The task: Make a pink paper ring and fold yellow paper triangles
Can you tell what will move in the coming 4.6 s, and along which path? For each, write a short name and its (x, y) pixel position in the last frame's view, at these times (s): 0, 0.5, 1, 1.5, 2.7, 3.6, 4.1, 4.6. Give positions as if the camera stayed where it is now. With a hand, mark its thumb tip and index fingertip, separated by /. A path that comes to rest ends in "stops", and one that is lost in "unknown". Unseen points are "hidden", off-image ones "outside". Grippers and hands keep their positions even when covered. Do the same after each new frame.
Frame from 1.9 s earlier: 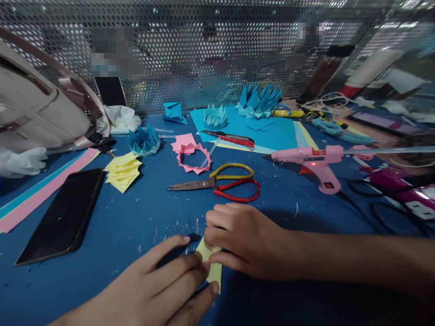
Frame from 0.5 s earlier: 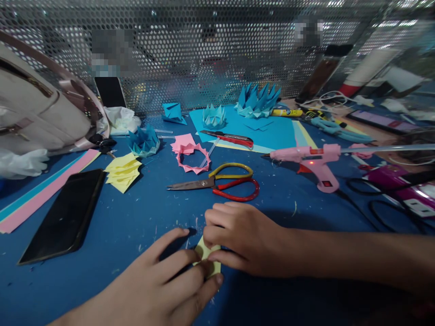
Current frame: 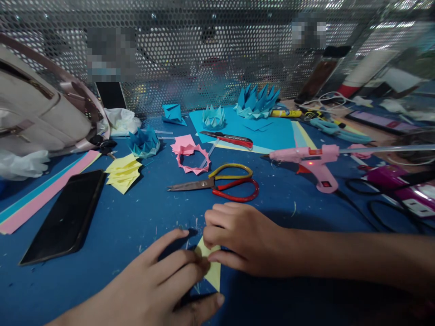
yellow folded origami paper: (211, 261) (210, 256) (210, 252) (210, 250) (214, 259) (217, 255) stops
left hand: (213, 307)/(221, 295) (207, 291)/(221, 280) (210, 298)/(223, 284) (207, 300)/(222, 283) (215, 269)/(214, 252) unknown
right hand: (208, 257)/(215, 248) (210, 255)/(210, 244) (209, 236)/(216, 237) (233, 269)/(234, 258) (238, 302)/(219, 275) (239, 290)/(220, 269) (241, 287)/(221, 269) (242, 288)/(222, 268)

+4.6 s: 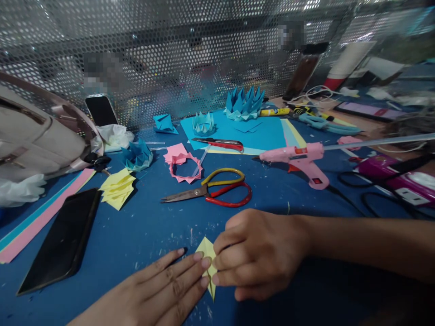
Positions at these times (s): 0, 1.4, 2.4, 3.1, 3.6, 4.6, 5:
left hand: (181, 319)/(211, 286) (185, 318)/(207, 278) (189, 316)/(215, 292) (188, 312)/(210, 299) (190, 312)/(212, 296) (192, 312)/(212, 288) (193, 316)/(214, 295)

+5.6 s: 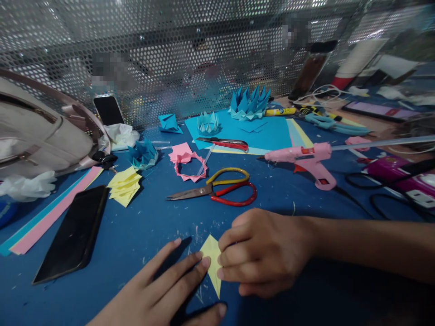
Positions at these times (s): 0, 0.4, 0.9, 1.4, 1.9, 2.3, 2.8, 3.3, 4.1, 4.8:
yellow folded origami paper: (213, 262) (212, 261) (213, 261) (213, 260) (212, 262) (211, 261) (210, 269) (209, 263) (214, 272) (219, 275)
left hand: (201, 314)/(226, 301) (196, 315)/(218, 294) (198, 315)/(217, 295) (193, 315)/(215, 291) (199, 319)/(219, 289) (204, 316)/(221, 290) outside/(222, 302) outside/(216, 305) (205, 277)/(209, 272) (213, 293)/(221, 285)
right hand: (238, 294)/(221, 276) (239, 295)/(222, 277) (238, 296)/(221, 276) (241, 303)/(220, 281) (238, 299)/(224, 281) (227, 283)/(211, 266) (211, 275)/(199, 256) (226, 310)/(212, 286) (222, 282)/(215, 259) (227, 259)/(222, 264)

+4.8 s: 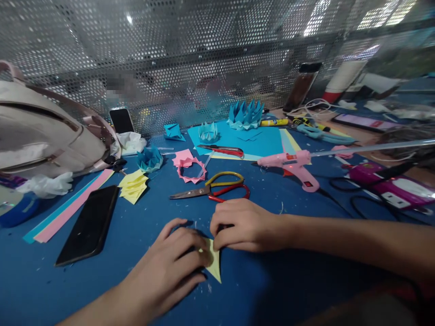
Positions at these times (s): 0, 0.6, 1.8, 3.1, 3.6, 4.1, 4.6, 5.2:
left hand: (207, 270)/(214, 266) (206, 287)/(220, 264) (210, 300)/(224, 267) (214, 319)/(224, 269) outside/(226, 277) outside/(224, 270) (211, 319)/(222, 266) outside/(223, 269)
right hand: (219, 243)/(216, 250) (219, 259)/(219, 253) (208, 263)/(213, 251) (208, 264)/(212, 251) (207, 263)/(211, 250) (205, 256)/(207, 247) (228, 273)/(218, 262) (218, 249)/(210, 241)

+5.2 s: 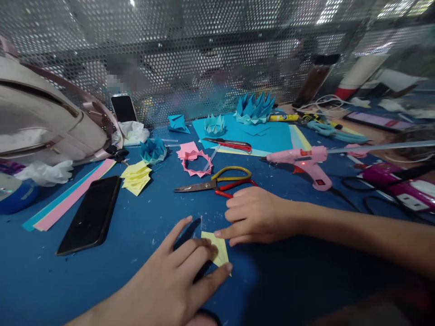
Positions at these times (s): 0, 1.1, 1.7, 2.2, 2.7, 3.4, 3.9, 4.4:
yellow folded origami paper: (217, 249) (217, 254) (216, 252) (215, 248) (215, 248) (218, 252) (227, 258) (232, 259)
left hand: outside/(232, 266) (216, 301)/(225, 270) (224, 308)/(232, 270) (228, 316)/(231, 272) (227, 307)/(231, 270) (216, 267)/(219, 266) (193, 239)/(214, 247) (217, 288)/(233, 276)
right hand: (228, 245)/(218, 236) (217, 258)/(214, 248) (216, 265)/(214, 249) (210, 258)/(210, 240) (227, 255)/(218, 246) (219, 232)/(211, 225) (222, 243)/(235, 250) (230, 240)/(256, 242)

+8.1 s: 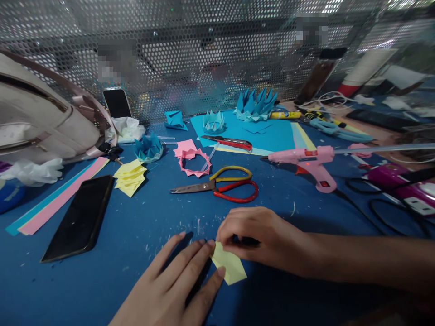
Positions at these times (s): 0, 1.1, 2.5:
left hand: (217, 307)/(224, 268) (219, 316)/(226, 269) (225, 319)/(223, 273)
right hand: (225, 246)/(223, 247) (236, 254)/(227, 258) (233, 255)/(231, 258)

